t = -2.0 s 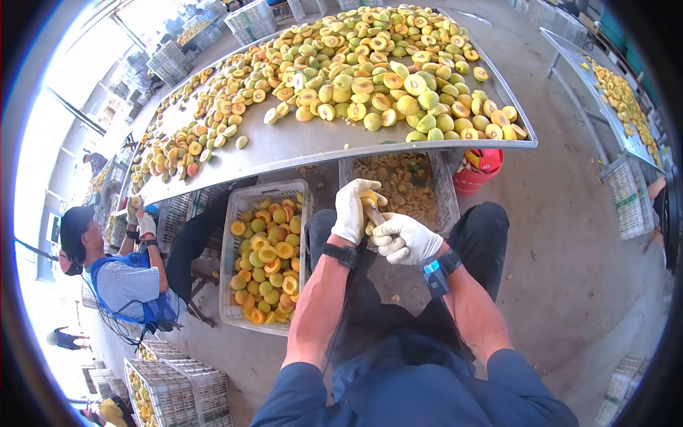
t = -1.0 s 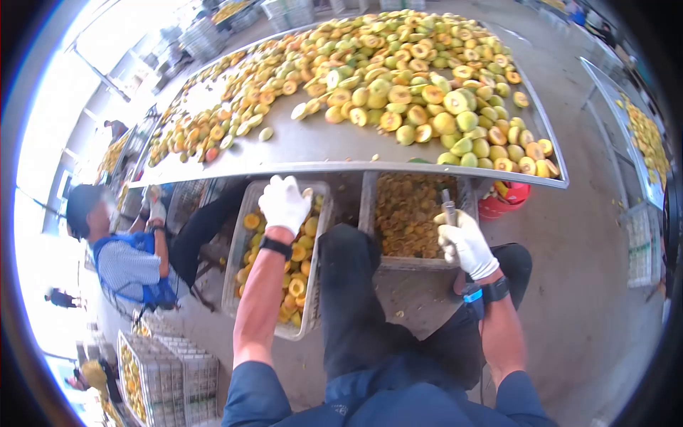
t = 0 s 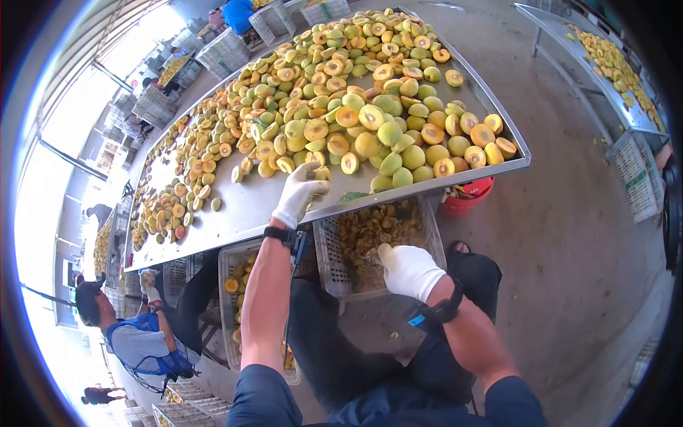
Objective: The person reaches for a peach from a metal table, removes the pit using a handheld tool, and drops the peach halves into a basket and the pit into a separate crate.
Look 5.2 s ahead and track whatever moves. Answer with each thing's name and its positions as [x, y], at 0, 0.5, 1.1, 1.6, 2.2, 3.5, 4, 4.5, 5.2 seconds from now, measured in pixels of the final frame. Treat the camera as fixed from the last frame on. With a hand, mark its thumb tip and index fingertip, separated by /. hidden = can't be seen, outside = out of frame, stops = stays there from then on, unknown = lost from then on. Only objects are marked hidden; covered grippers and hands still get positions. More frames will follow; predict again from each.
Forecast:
metal pitting knife: [376, 256] [354, 285] [338, 300] [333, 298] [341, 311] [346, 314] [343, 313] [344, 305] [364, 271]
yellow-green peach half: [319, 174] [323, 278] [315, 294] [312, 296] [329, 295] [349, 291] [350, 287] [350, 278] [351, 275]
left hand: [327, 185]/[323, 167] [309, 290]/[316, 256] [300, 286]/[322, 278] [295, 287]/[311, 280] [322, 280]/[335, 285] [335, 277]/[356, 289] [341, 277]/[358, 287] [336, 269]/[355, 277] [353, 276]/[359, 267]
right hand: [389, 267]/[387, 259] [358, 297]/[362, 287] [342, 310]/[345, 300] [338, 311]/[340, 299] [341, 327]/[343, 317] [345, 328]/[347, 328] [346, 327]/[347, 328] [344, 320]/[349, 318] [368, 283]/[369, 274]

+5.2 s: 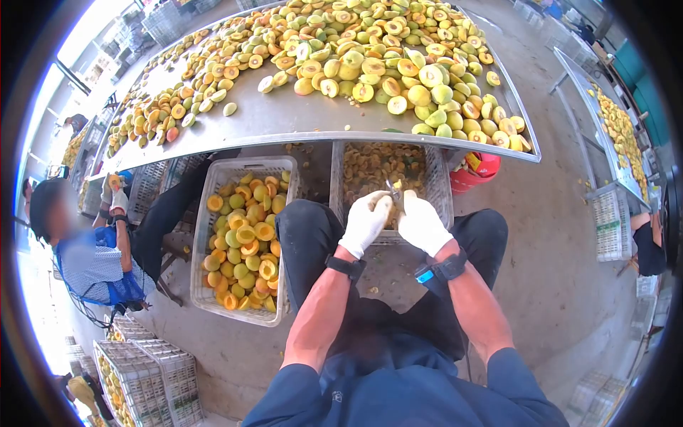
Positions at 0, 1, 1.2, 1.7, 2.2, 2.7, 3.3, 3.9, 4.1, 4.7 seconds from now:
metal pitting knife: [398, 200] [385, 205] [394, 206] [407, 200] [408, 191] [381, 185] [392, 209] [377, 216] [374, 212] [368, 216]
green peach half: [435, 118] [435, 118] [438, 118] [397, 122] [390, 200] [370, 185] [361, 194] [359, 199] [360, 200] [359, 205]
left hand: [387, 202]/[391, 197] [393, 120]/[386, 121] [445, 114]/[429, 106] [408, 113]/[404, 119] [391, 217]/[392, 173] [361, 181]/[375, 174] [338, 184]/[370, 175] [339, 179]/[376, 188] [341, 181]/[376, 187] [355, 192]/[370, 189]
right hand: [400, 213]/[402, 205] [393, 217]/[398, 210] [403, 216]/[405, 211] [413, 211]/[417, 206] [404, 197]/[395, 194] [375, 191]/[370, 200] [390, 224]/[396, 214] [374, 226]/[381, 218] [371, 222]/[376, 221] [364, 227]/[365, 234]

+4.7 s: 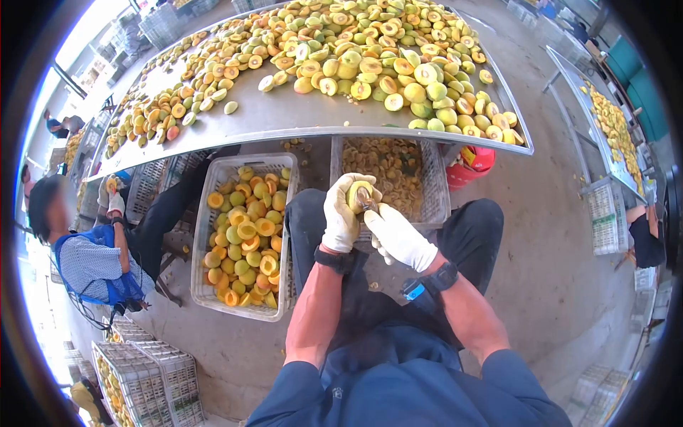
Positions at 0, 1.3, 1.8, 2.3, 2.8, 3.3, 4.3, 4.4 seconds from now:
metal pitting knife: [369, 205] [377, 205] [378, 218] [384, 213] [394, 222] [400, 217] [415, 196] [414, 191]
green peach half: [360, 195] [374, 195] [381, 209] [384, 202] [392, 206] [397, 197] [413, 182] [413, 179]
left hand: [357, 181]/[371, 178] [373, 177]/[379, 176] [387, 195]/[391, 202] [381, 190]/[388, 196] [398, 194]/[401, 199] [394, 186]/[401, 189] [411, 170]/[415, 181] [411, 164]/[415, 176]
right hand: [366, 214]/[367, 222] [373, 215]/[380, 211] [378, 224]/[380, 229] [377, 221]/[377, 232] [394, 220]/[391, 234] [405, 206]/[397, 227] [421, 188]/[411, 201] [422, 185]/[411, 196]

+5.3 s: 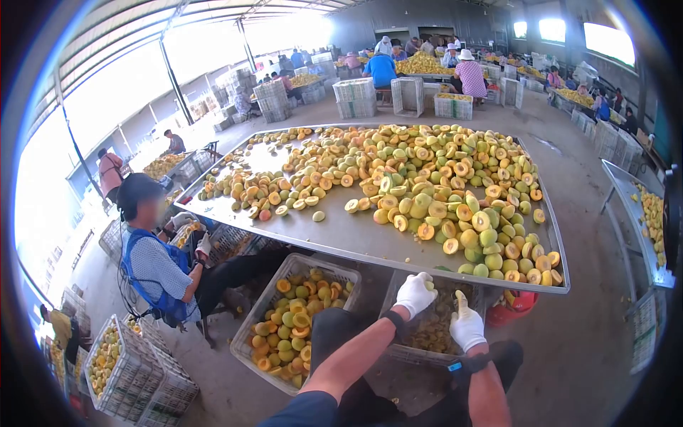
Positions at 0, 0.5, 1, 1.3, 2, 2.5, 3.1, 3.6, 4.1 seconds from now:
metal pitting knife: [457, 303] [442, 318] [440, 327] [429, 318] [430, 320] [425, 314] [405, 331] [403, 334] [406, 337]
green peach half: [429, 285] [334, 265] hidden hidden hidden hidden hidden hidden hidden
yellow peach half: hidden hidden hidden hidden [421, 194] [417, 241] [394, 320] [394, 326] [396, 325]
left hand: [435, 292]/[428, 281] [341, 269]/[327, 263] [316, 286]/[301, 286] [351, 252]/[345, 250] [421, 210]/[424, 200] [420, 250]/[420, 239] [383, 305]/[406, 308] [386, 312]/[406, 316] [384, 311]/[406, 313]
right hand: [454, 313]/[460, 292] [445, 328]/[442, 309] [444, 333]/[438, 318] [437, 324]/[428, 312] [438, 326]/[429, 313] [433, 324]/[427, 308] [405, 342]/[413, 334] [402, 344]/[409, 339] [405, 345]/[412, 340]

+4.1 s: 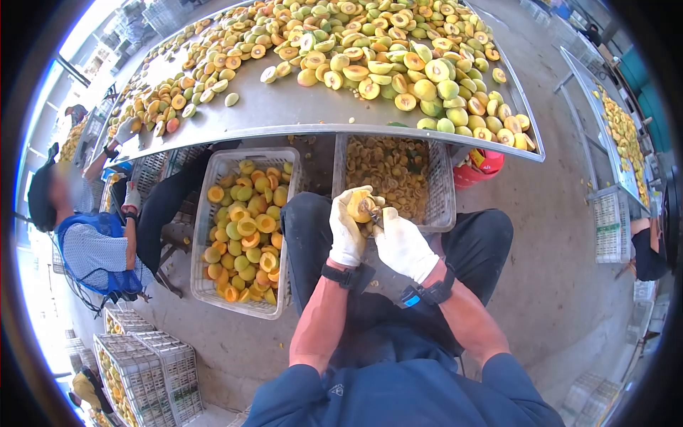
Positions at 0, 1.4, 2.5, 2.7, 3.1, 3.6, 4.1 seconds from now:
metal pitting knife: [377, 218] [378, 230] [401, 228] [402, 230] [404, 219] [404, 214] [407, 197]
yellow peach half: [361, 206] [369, 205] [391, 204] [391, 203] [401, 198] [405, 197] [404, 176]
left hand: [341, 190]/[368, 187] [374, 198]/[376, 201] [398, 198]/[398, 201] [394, 196]/[397, 195] [400, 188]/[405, 192] [408, 184]/[411, 193] [401, 160]/[406, 176]
right hand: [378, 229]/[384, 220] [370, 247]/[370, 243] [395, 241]/[399, 239] [395, 243]/[400, 242] [406, 229]/[404, 233] [414, 219]/[407, 225] [414, 196]/[410, 200]

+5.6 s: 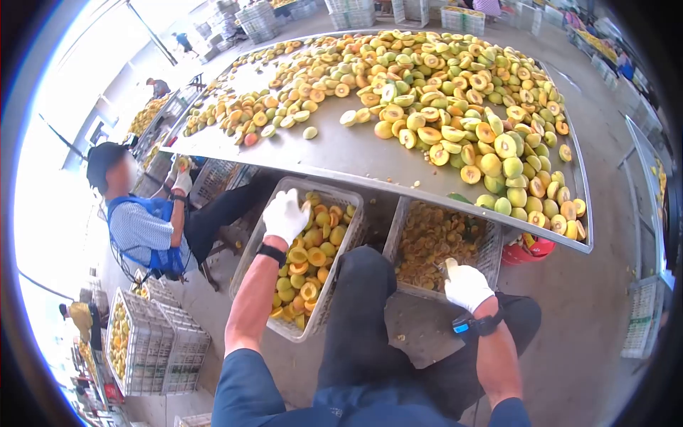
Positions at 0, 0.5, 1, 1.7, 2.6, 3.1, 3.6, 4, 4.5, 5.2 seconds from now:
metal pitting knife: [444, 268] [431, 268] [426, 275] [435, 266] [415, 277] [415, 280] [420, 284] [414, 277] [418, 280] [415, 293]
orange peach half: [384, 129] [381, 123] [389, 144] [393, 247] [407, 268] [410, 272] [411, 260] [408, 265] [411, 271] [418, 278]
left hand: [309, 205]/[295, 198] [390, 133]/[382, 122] [398, 162]/[393, 152] [371, 224]/[409, 232] [393, 251]/[418, 254] [398, 253]/[423, 260] [400, 247]/[424, 248] [395, 241]/[427, 259] [406, 246]/[425, 263] [418, 263]/[423, 271]
right hand: [449, 281]/[452, 266] [432, 280]/[434, 262] [428, 286]/[430, 269] [433, 279]/[438, 261] [416, 288]/[421, 277] [418, 296]/[423, 284] [417, 295]/[421, 287] [416, 292]/[424, 280] [422, 294]/[427, 284] [408, 308]/[415, 297]

